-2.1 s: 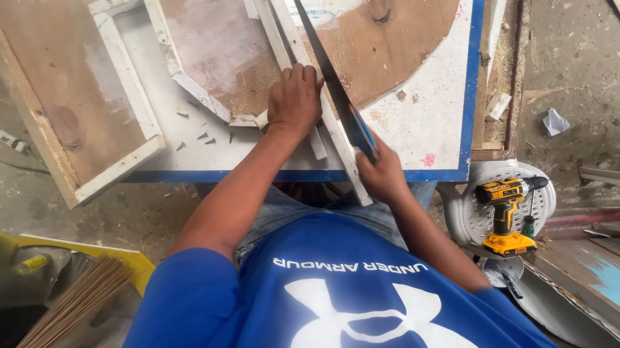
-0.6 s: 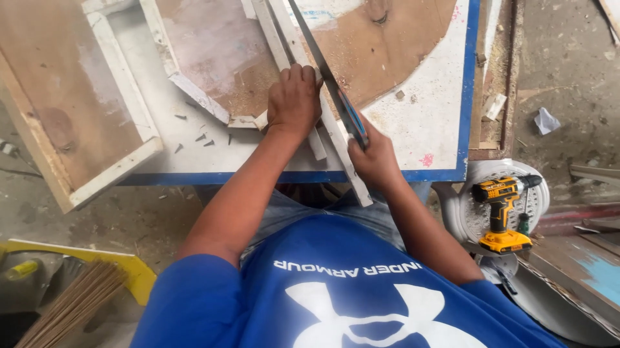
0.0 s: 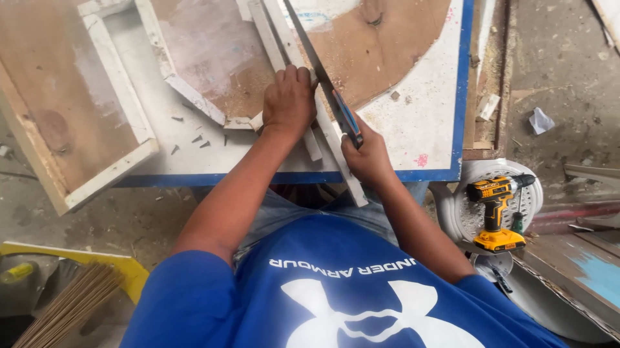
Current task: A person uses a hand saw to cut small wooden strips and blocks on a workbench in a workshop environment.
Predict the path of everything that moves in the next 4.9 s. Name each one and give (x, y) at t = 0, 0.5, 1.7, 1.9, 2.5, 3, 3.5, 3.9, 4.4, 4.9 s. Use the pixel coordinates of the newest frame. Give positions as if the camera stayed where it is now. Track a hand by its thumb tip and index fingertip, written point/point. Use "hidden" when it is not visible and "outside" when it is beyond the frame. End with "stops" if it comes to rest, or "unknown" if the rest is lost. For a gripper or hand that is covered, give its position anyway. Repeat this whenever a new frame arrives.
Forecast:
hand saw with blue handle: (325, 82) (336, 103) (344, 119) (325, 76) (327, 79) (342, 113) (322, 65) (349, 124) (354, 138) (335, 98)
left hand: (318, 85)/(304, 84) (318, 84)/(305, 85) (315, 80)/(304, 82) (314, 83)/(303, 82) (316, 81)/(304, 80) (315, 82)/(304, 82) (307, 89)/(304, 84) (304, 91)/(304, 83) (313, 93)/(306, 86) (313, 95)/(305, 85)
right hand: (344, 140)/(343, 110) (355, 159)/(355, 131) (366, 175)/(364, 153) (348, 130)/(341, 96) (351, 130)/(342, 108) (363, 166)/(359, 143) (341, 113)/(335, 88) (371, 177)/(365, 154) (376, 198)/(375, 172) (354, 157)/(351, 127)

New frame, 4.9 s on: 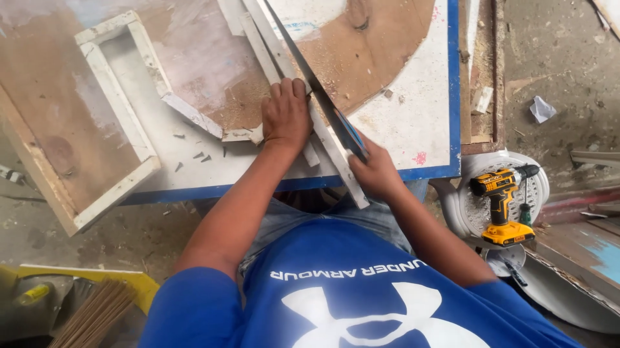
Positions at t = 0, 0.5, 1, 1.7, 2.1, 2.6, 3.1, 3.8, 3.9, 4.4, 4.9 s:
hand saw with blue handle: (327, 104) (312, 76) (324, 94) (316, 78) (351, 150) (345, 138) (326, 103) (336, 123) (349, 146) (321, 95) (321, 97)
right hand: (350, 160)/(346, 131) (338, 129)/(333, 125) (346, 147)/(344, 130) (345, 135)/(340, 127) (379, 208)/(373, 190) (372, 195)/(366, 179) (346, 163)/(343, 137) (357, 182)/(357, 157) (375, 203)/(373, 178) (342, 149)/(340, 122) (347, 141)/(342, 115)

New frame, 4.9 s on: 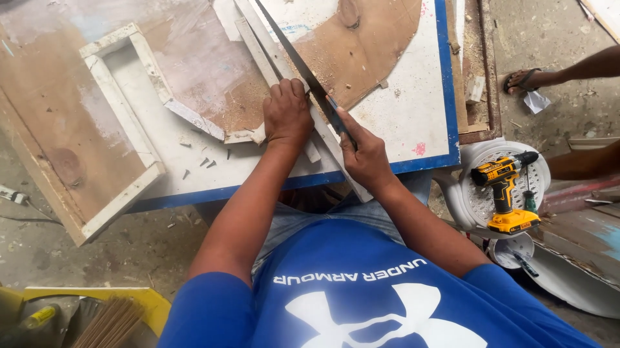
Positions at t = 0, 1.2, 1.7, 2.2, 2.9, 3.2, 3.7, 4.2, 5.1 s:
hand saw with blue handle: (318, 92) (326, 102) (356, 151) (353, 148) (351, 148) (311, 83) (362, 103) (343, 128) (345, 142)
left hand: (307, 98)/(295, 89) (305, 98)/(296, 91) (305, 96)/(296, 92) (306, 98)/(298, 92) (306, 98)/(296, 92) (299, 98)/(294, 91) (308, 97)/(293, 81) (286, 109)/(295, 95) (306, 89)/(294, 98)
right hand: (346, 133)/(339, 108) (353, 148)/(351, 118) (388, 202)/(385, 172) (385, 202)/(382, 172) (387, 202)/(382, 172) (336, 130)/(328, 98) (375, 153)/(384, 122) (367, 176)/(370, 150) (371, 191)/(371, 165)

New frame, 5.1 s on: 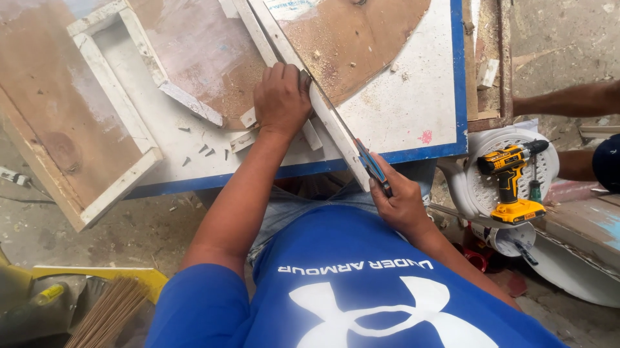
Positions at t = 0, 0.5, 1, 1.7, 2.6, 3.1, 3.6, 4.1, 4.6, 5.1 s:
hand saw with blue handle: (347, 130) (350, 132) (340, 121) (351, 133) (351, 123) (368, 130) (351, 128) (345, 123) (356, 139) (393, 165)
left hand: (307, 74)/(294, 83) (306, 70)/(295, 81) (304, 71)/(294, 81) (303, 69)/(294, 80) (305, 76)/(296, 83) (312, 101)/(303, 86) (305, 90)/(298, 88) (308, 88)/(299, 89) (304, 89)/(300, 88) (308, 84)/(297, 63)
right hand: (372, 182)/(374, 155) (377, 184)/(376, 155) (366, 171)/(362, 141) (377, 185)/(376, 154) (374, 178)/(377, 147) (391, 185)/(393, 161) (374, 183)/(375, 154) (366, 173)/(365, 145) (381, 186)/(377, 180) (429, 224)/(424, 209)

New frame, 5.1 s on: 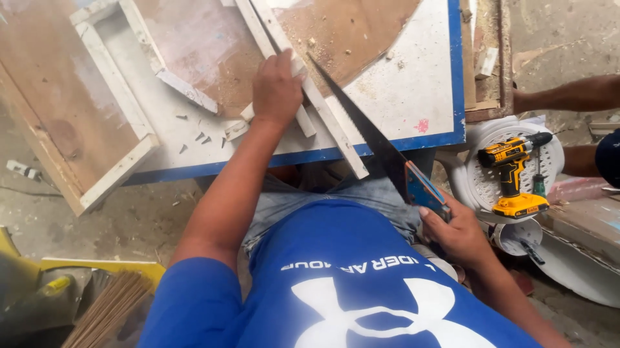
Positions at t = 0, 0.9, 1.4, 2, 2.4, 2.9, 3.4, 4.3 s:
hand saw with blue handle: (386, 153) (387, 123) (382, 121) (381, 127) (362, 125) (351, 124) (332, 100) (327, 101)
short wooden block: (273, 91) (288, 60) (270, 67) (249, 103) (270, 89) (268, 97) (272, 96) (271, 92)
left hand: (301, 73)/(290, 51) (294, 66)/(297, 44) (296, 68)/(295, 49) (295, 108)/(273, 86) (304, 89)/(302, 79) (300, 90)/(290, 91) (316, 93)/(296, 91) (312, 86)/(297, 92)
right hand: (421, 212)/(417, 197) (406, 184)/(408, 160) (402, 185)/(405, 156) (400, 184)/(403, 155) (384, 183)/(385, 151) (370, 179)/(373, 146) (358, 154)/(360, 122) (354, 149)/(352, 119)

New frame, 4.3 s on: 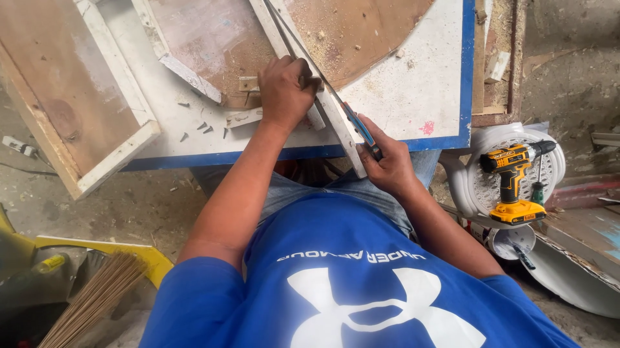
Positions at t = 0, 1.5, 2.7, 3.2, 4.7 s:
hand saw with blue handle: (336, 97) (339, 95) (341, 95) (334, 85) (334, 82)
left hand: (322, 80)/(305, 86) (326, 76)/(300, 87) (323, 74)/(297, 87) (331, 70)/(300, 87) (313, 74)/(305, 84)
right hand: (360, 147)/(361, 117) (367, 146)/(362, 116) (370, 143)/(361, 113) (362, 132)/(353, 102) (362, 130)/(353, 100)

